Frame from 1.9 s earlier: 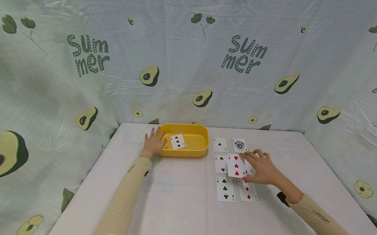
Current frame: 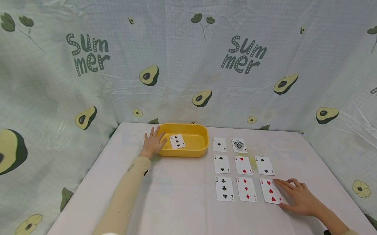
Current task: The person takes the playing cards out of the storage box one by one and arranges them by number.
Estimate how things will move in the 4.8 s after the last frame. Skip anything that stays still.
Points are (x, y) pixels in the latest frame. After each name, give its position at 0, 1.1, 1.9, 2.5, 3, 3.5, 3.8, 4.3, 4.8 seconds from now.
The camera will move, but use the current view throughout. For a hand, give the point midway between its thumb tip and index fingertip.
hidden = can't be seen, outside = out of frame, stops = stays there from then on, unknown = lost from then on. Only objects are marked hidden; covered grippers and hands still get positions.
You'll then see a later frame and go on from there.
right hand: (272, 193) (254, 169) (211, 148) (190, 140) (181, 142) (176, 144) (177, 145) (179, 146) (180, 147)

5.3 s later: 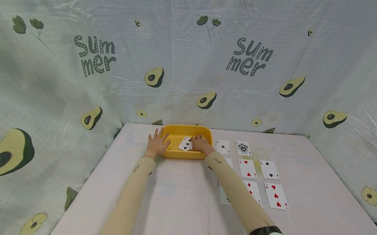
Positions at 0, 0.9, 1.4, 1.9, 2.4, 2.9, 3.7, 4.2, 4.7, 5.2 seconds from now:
three of spades playing card: (186, 144) (188, 141) (190, 138) (195, 137) (203, 139) (215, 145) (245, 163) (270, 177) (289, 188) (297, 193)
right hand: (187, 146) (188, 143) (191, 139) (196, 138) (203, 140) (216, 146) (247, 163) (272, 178) (291, 188) (298, 194)

